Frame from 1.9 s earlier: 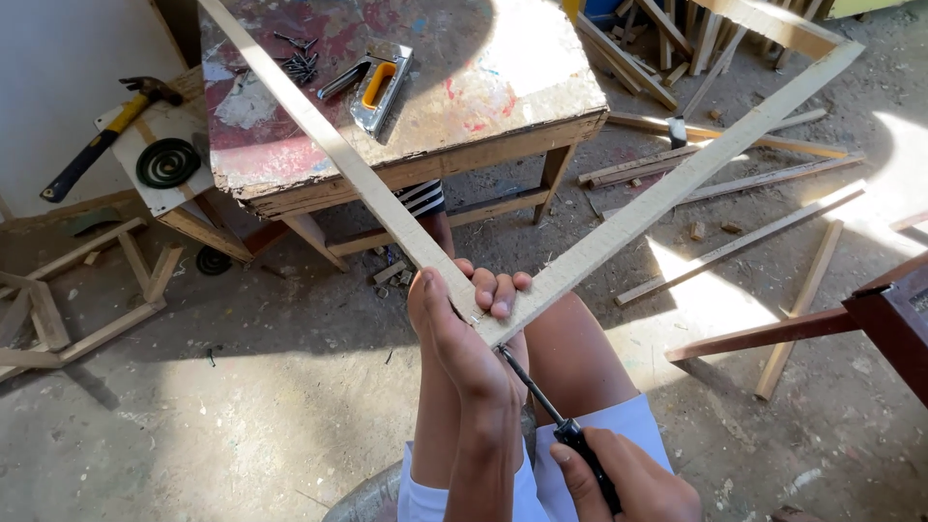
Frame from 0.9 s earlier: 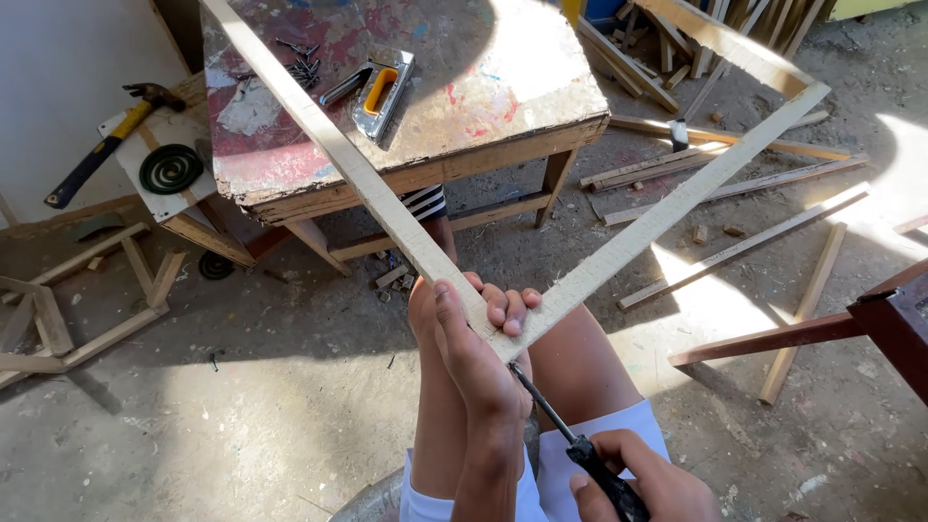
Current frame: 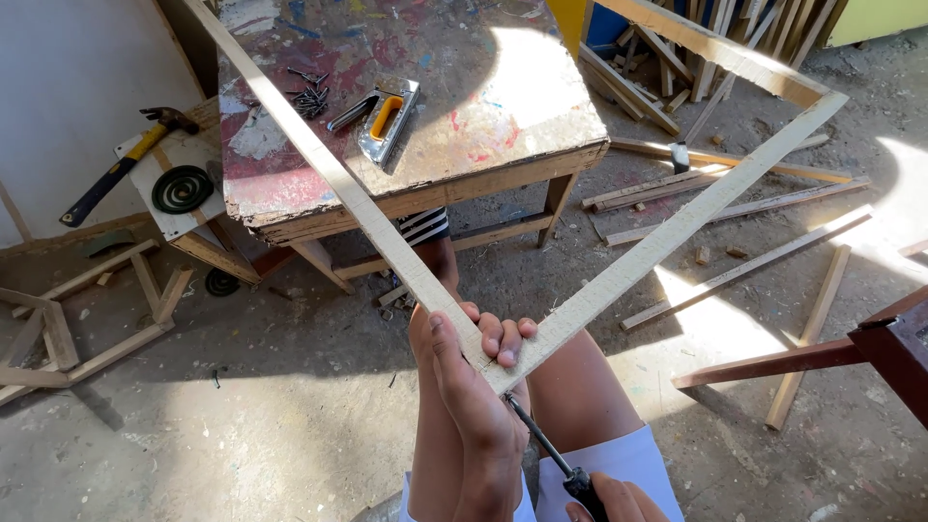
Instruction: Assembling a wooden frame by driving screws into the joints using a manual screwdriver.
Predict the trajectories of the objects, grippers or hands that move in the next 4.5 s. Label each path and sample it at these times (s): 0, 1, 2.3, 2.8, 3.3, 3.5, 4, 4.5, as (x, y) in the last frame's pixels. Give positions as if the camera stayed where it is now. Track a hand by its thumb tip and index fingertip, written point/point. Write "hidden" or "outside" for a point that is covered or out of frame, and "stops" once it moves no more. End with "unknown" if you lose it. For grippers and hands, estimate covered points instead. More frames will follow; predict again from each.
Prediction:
rectangular wooden frame: (670, 235) (663, 231) (655, 243) (657, 241) (653, 244) (665, 238) (654, 242) (662, 240)
black-handled screwdriver: (576, 481) (572, 475) (571, 478) (565, 475) (552, 483) (564, 480) (544, 485) (542, 491)
left hand: (434, 318)/(473, 319) (424, 316)/(461, 317) (426, 320)/(463, 322) (420, 321)/(460, 322) (413, 318)/(453, 321) (422, 320)/(463, 320) (413, 321)/(454, 324) (412, 322)/(452, 328)
right hand: (575, 497)/(586, 482) (565, 484)/(587, 483) (560, 498)/(563, 491) (566, 483)/outside (548, 505)/(551, 496) (557, 489)/(574, 496) (550, 477)/outside (530, 501)/(527, 517)

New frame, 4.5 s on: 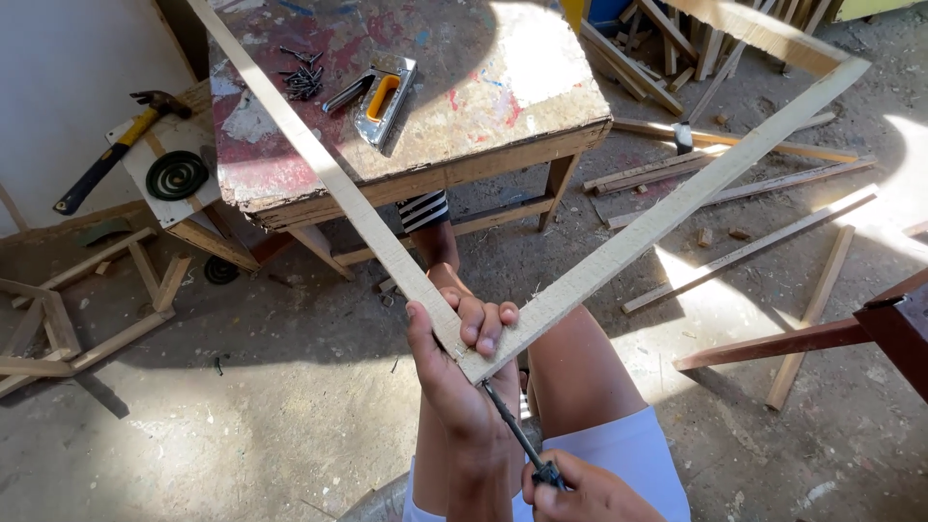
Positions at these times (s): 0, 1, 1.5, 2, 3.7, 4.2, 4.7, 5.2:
rectangular wooden frame: (667, 215) (686, 213) (670, 225) (687, 218) (686, 220) (675, 225) (648, 242) (653, 247)
black-handled screwdriver: (544, 471) (585, 463) (570, 476) (579, 470) (569, 475) (543, 476) (548, 474) (552, 471)
left hand: (410, 304)/(451, 309) (436, 308)/(479, 306) (432, 308)/(478, 306) (437, 312)/(480, 312) (426, 313)/(468, 318) (410, 316)/(454, 317) (409, 312)/(455, 312) (419, 315)/(465, 314)
right hand: (532, 481)/(529, 497) (584, 472)/(619, 493) (571, 454)/(593, 521) (590, 484)/(591, 479) (574, 507)/(564, 486) (533, 485)/(578, 511) unknown

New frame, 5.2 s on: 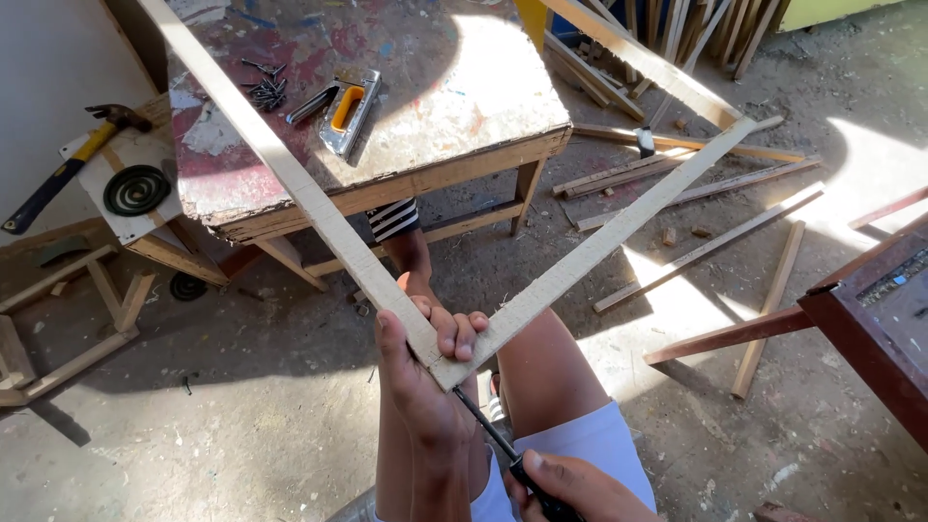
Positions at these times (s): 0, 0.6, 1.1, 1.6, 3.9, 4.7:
rectangular wooden frame: (603, 244) (637, 223) (635, 217) (633, 216) (657, 215) (663, 218)
black-handled screwdriver: (521, 465) (552, 462) (545, 463) (541, 462) (572, 462) (594, 454)
left hand: (383, 316)/(429, 314) (399, 323)/(447, 320) (393, 321)/(441, 315) (389, 324)/(436, 309) (459, 284)/(451, 302) (453, 287)/(455, 312)
right hand: (528, 450)/(521, 497) (551, 478)/(555, 453) (543, 479)/(546, 452) (538, 487)/(544, 448) (568, 489)/(559, 497) (590, 462)/(612, 446)

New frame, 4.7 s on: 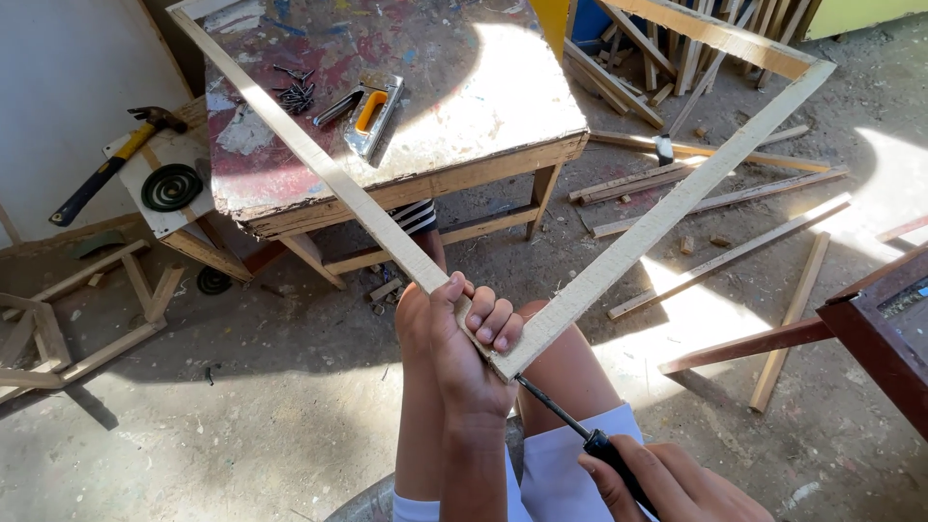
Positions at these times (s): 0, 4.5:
rectangular wooden frame: (667, 215) (654, 232)
left hand: (464, 279)/(465, 303) (440, 302)/(440, 306)

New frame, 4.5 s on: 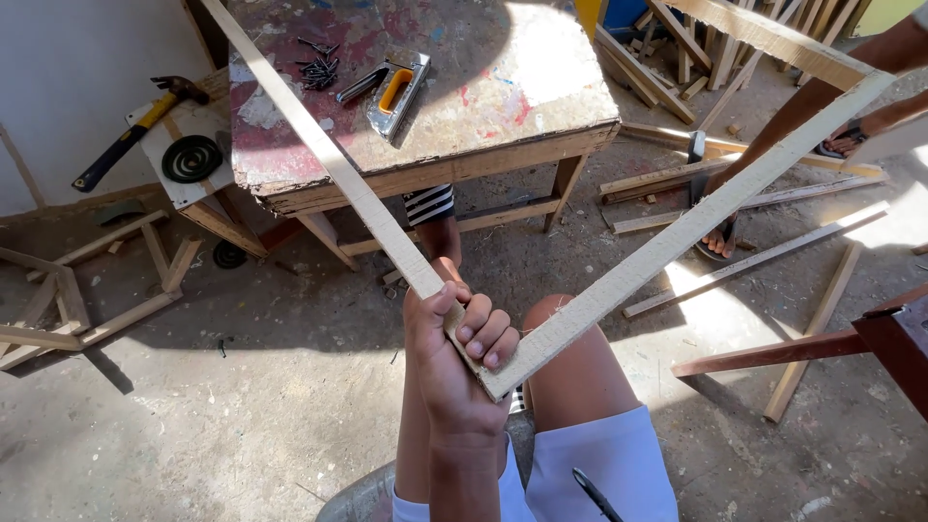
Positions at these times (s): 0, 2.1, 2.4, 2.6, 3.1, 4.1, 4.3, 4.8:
rectangular wooden frame: (689, 229) (674, 230) (677, 229) (677, 228) (671, 225) (639, 143) stops
black-handled screwdriver: hidden (572, 486) (560, 488) (558, 484) (553, 473) (519, 352) (525, 356) (527, 358)
left hand: (456, 290)/(455, 294) (448, 288)/(446, 290) (449, 290)/(442, 267) (448, 292)/(440, 270) (438, 279)/(438, 277) (396, 197)/(429, 208) (406, 198)/(435, 207) (393, 238)/(417, 238)

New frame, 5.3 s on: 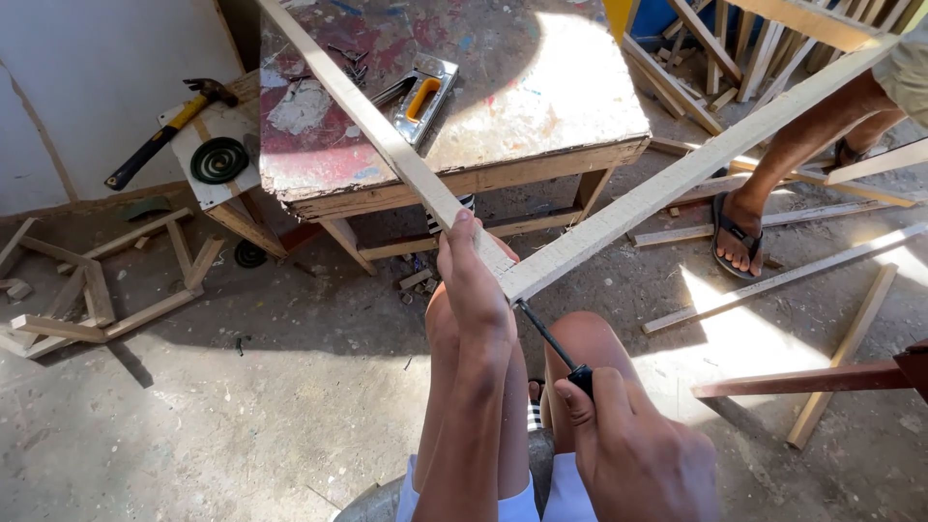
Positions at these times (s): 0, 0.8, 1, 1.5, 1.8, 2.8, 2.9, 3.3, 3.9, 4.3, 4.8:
rectangular wooden frame: (696, 167) (695, 165) (696, 163) (702, 162) (700, 167) (738, 161) (711, 164) (708, 165) (704, 166) (706, 164) (712, 161)
black-handled screwdriver: (580, 377) (570, 377) (575, 376) (584, 372) (578, 377) (598, 365) (601, 360) (590, 369) (574, 377) (581, 380) (589, 378)
left hand: (432, 353)/(455, 338) (457, 219)/(480, 227) (459, 217)/(481, 227) (460, 217)/(488, 225) (471, 200)/(483, 198) (628, 415)/(526, 294) (650, 221)/(589, 185) unknown
right hand: (567, 388)/(604, 416) (575, 359)/(575, 416) (580, 368)/(574, 418) (577, 383)/(611, 404) (567, 394)/(598, 408) (593, 384)/(620, 390) (595, 380)/(630, 392) (574, 382)/(619, 400) (578, 360)/(600, 423) (586, 349)/(598, 419) (578, 399)/(578, 417)

